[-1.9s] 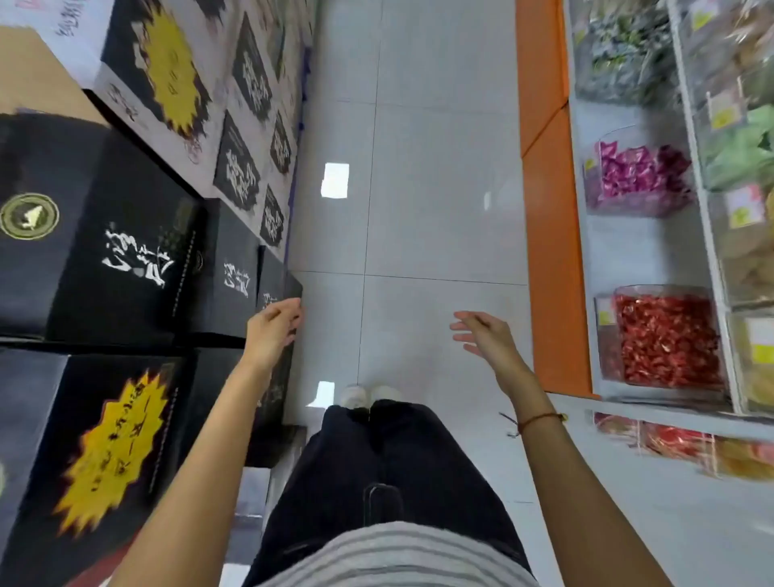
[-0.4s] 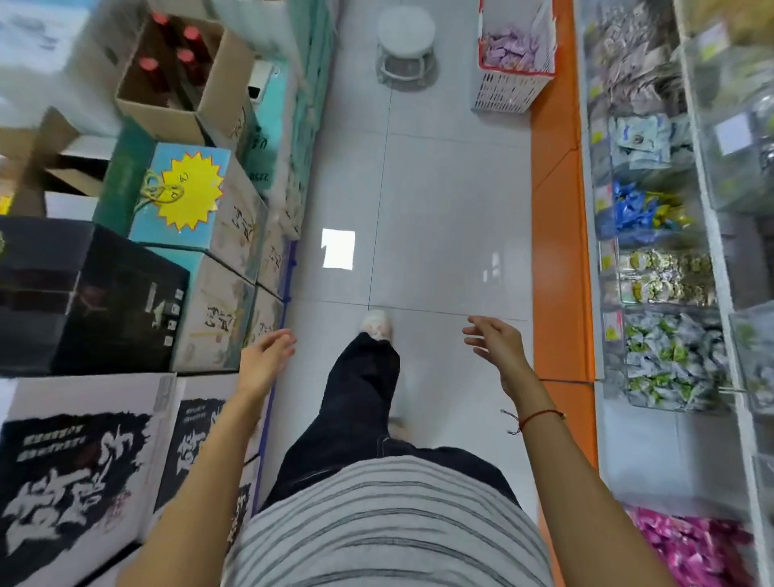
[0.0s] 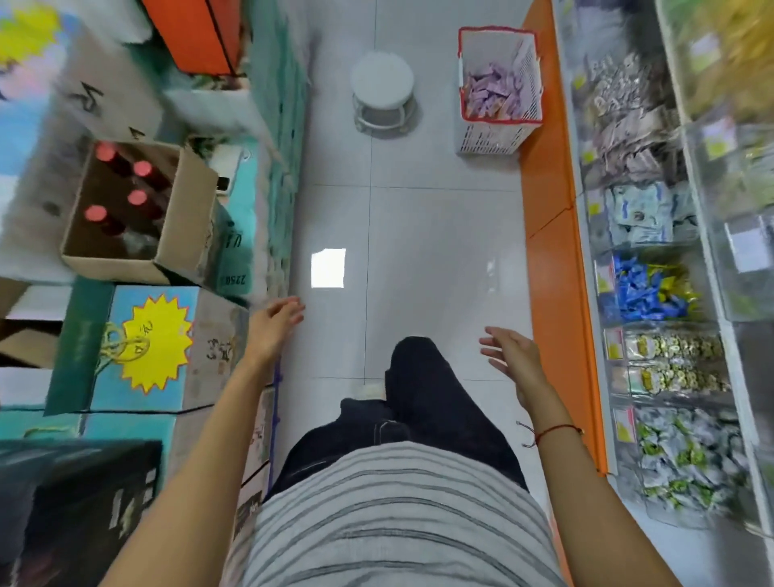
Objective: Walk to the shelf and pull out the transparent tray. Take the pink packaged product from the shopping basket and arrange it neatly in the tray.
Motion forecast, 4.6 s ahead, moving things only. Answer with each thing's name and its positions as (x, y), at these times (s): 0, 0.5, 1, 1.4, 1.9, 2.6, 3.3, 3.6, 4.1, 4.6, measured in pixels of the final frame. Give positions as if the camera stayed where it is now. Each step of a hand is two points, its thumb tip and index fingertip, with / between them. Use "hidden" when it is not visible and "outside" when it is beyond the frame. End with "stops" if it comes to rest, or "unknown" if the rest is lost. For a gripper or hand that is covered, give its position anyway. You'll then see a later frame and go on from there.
white shopping basket with red rim: (497, 92) (497, 92) (497, 92) (497, 92) (501, 62) (495, 72) stops
transparent plastic tray: hidden (598, 20) (598, 20) (598, 20) (598, 20) (605, 16) (607, 20) (603, 14) (590, 22) (582, 16)
left hand: (297, 305)/(299, 299) (334, 111)/(337, 112) outside outside outside (563, 10)/(573, 4) (566, 11)/(581, 7) outside (552, 7)/(569, 1) outside
right hand: (492, 332)/(484, 331) (490, 119)/(482, 124) outside outside outside (571, 38)/(577, 31) (572, 38)/(578, 36) (573, 30)/(579, 23) (557, 34)/(563, 29) (547, 17)/(555, 13)

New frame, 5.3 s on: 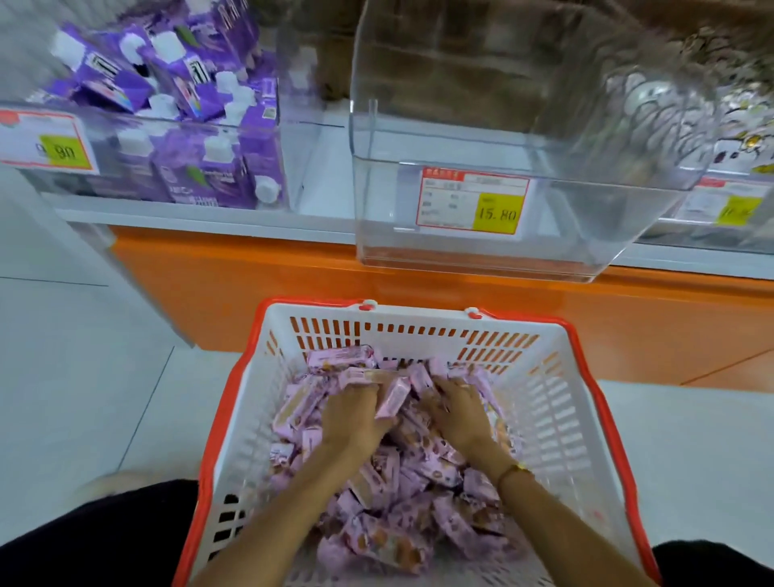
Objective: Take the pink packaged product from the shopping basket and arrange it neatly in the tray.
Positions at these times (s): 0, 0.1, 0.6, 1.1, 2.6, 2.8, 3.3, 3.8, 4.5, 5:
pink snack packet: (393, 397) (380, 390) (370, 418) (350, 424) (267, 439) hidden outside outside (387, 8) outside
pink snack packet: (422, 381) (438, 379) (428, 378) (367, 430) (326, 348) (377, 259) outside outside (388, 84) (390, 92)
pink snack packet: hidden hidden hidden hidden (507, 483) hidden hidden outside (410, 80) (392, 77)
left hand: (395, 410)/(379, 394) (395, 395)/(381, 379) (373, 388)/(380, 387) (358, 384)/(379, 396) (349, 357)/(333, 323) (415, 298)/(397, 263) outside (460, 24)/outside (372, 12)/outside (379, 29)/(385, 3)
right hand: (426, 395)/(426, 387) (435, 384)/(433, 393) (432, 370)/(407, 376) (391, 426)/(370, 401) (456, 456)/(456, 385) (463, 451)/(451, 256) outside (465, 42)/(450, 15) (397, 122)/(403, 98) (386, 111)/(403, 83)

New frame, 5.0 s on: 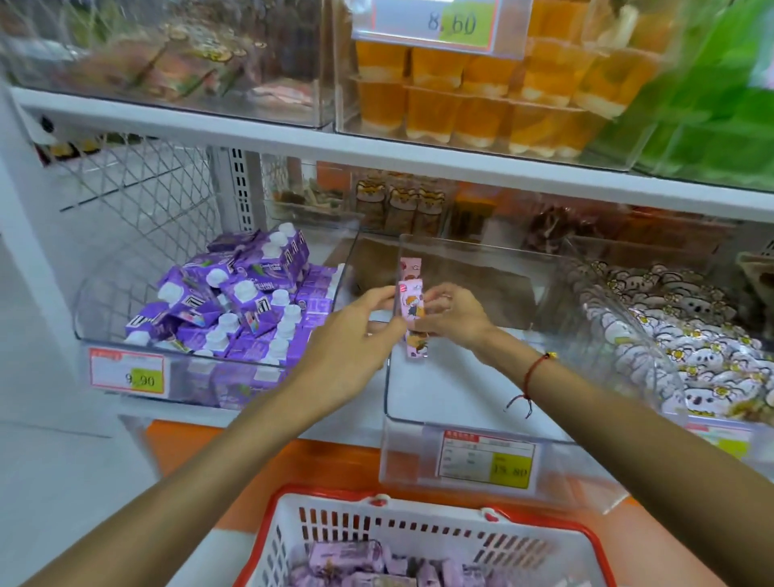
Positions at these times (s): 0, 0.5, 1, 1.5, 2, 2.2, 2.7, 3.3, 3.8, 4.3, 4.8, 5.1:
pink snack packet: (410, 312) (407, 303) (407, 310) (409, 321) (410, 337) (403, 340) (404, 332) (404, 316) (402, 313) (400, 318) stops
pink snack packet: (415, 322) (436, 331) (436, 331) (471, 323) (420, 320) (407, 317) (407, 309) stops
left hand: (409, 310)/(413, 285) (410, 311)/(411, 283) (411, 313)/(409, 282) (410, 313)/(407, 280) (412, 313)/(409, 281) (414, 310)/(413, 281) (409, 307)/(411, 280) (408, 311)/(408, 280) (412, 303)/(407, 279) (412, 322)/(415, 313) outside outside
right hand: (406, 327)/(420, 304) (397, 310)/(416, 301) (425, 320)/(423, 308) (480, 335)/(482, 318) (415, 323)/(403, 321) (406, 334)/(402, 294) (401, 327)/(414, 294) (398, 324)/(396, 299) (400, 317)/(405, 294) (447, 318)/(446, 296) outside outside

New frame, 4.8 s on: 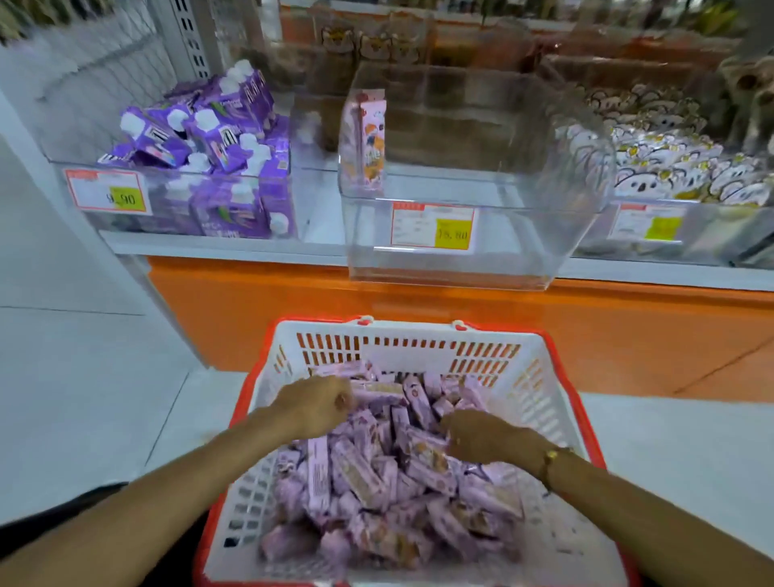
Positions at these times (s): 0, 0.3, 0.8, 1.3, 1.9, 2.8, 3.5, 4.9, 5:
pink snack packet: hidden (365, 426) (367, 392) (363, 351) (352, 370) (389, 161) (373, 163) (363, 138) (363, 138)
pink snack packet: hidden (421, 449) (397, 384) (385, 364) (364, 381) (393, 154) (365, 166) stops
left hand: (347, 406)/(351, 406) (376, 436)/(362, 436) (366, 364)/(370, 371) (373, 336)/(365, 334) (367, 367)/(360, 350) (354, 107)/(358, 88) (346, 117)/(360, 97) (355, 405)/(371, 392) (360, 398)/(374, 374)
right hand: (445, 443)/(447, 445) (434, 459)/(431, 432) (398, 394)/(392, 391) (384, 382)/(382, 382) (351, 410)/(351, 373) (381, 169)/(396, 148) (365, 188)/(349, 165) (430, 437)/(434, 441) (426, 455)/(431, 446)

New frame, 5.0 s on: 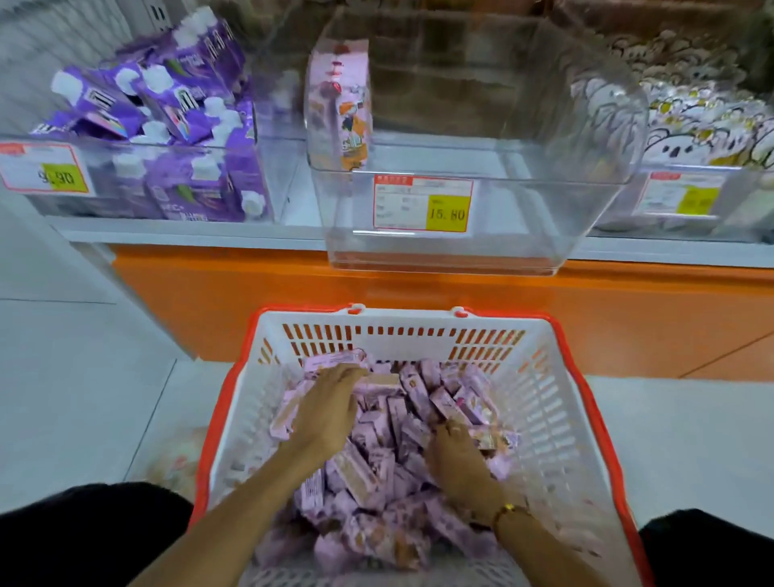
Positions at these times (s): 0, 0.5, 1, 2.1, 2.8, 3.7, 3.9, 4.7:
pink snack packet: (373, 384) (360, 369) (357, 359) (388, 31) (354, 140) (341, 167) (334, 183) (334, 183)
pink snack packet: hidden (430, 415) (412, 367) (430, 26) (367, 145) (342, 140) (342, 132) (342, 132)
left hand: (353, 391)/(369, 364) (362, 376)/(359, 362) (367, 356)/(377, 357) (396, 8)/outside (312, 96)/(301, 50) (311, 102)/(317, 70) (282, 95)/(283, 87) (350, 471)/(369, 438)
right hand: (425, 447)/(430, 437) (430, 409)/(444, 430) (405, 345)/(387, 362) outside (356, 148)/(372, 123) (352, 136)/(364, 102) (347, 81)/(350, 44) (404, 399)/(416, 392)

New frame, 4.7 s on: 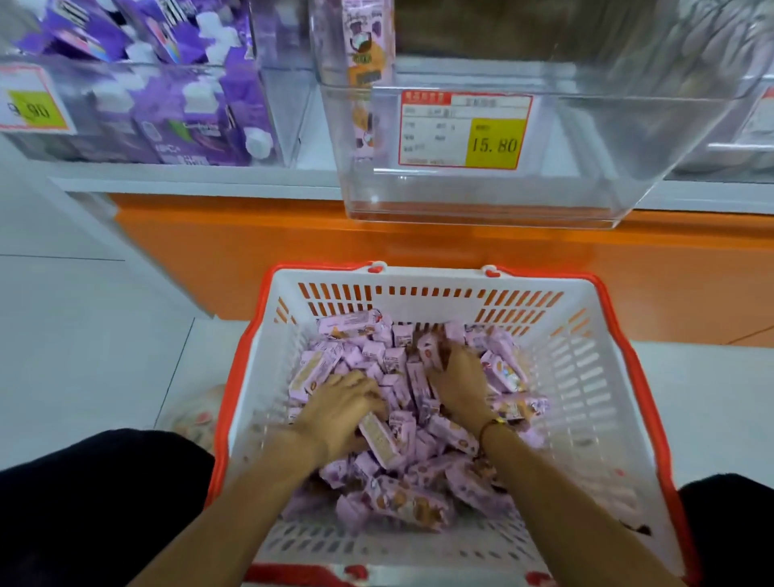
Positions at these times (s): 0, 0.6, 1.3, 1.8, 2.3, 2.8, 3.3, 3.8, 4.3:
pink snack packet: (377, 436) (351, 305) outside (356, 44) (346, 61) (347, 73) (349, 92) stops
pink snack packet: (429, 357) (426, 324) outside outside (396, 40) (362, 63) (355, 115) (354, 128) (354, 128)
left hand: (371, 434)/(390, 402) (356, 281)/(387, 291) outside (385, 53)/outside (329, 42)/outside (306, 34)/outside (315, 19)/outside (277, 43)/(274, 22) (369, 407)/(382, 397)
right hand: (426, 364)/(438, 356) (406, 307)/(398, 322) outside outside (378, 81)/(392, 46) (336, 83)/(358, 22) (342, 53)/(365, 28) outside (434, 416)/(432, 414)

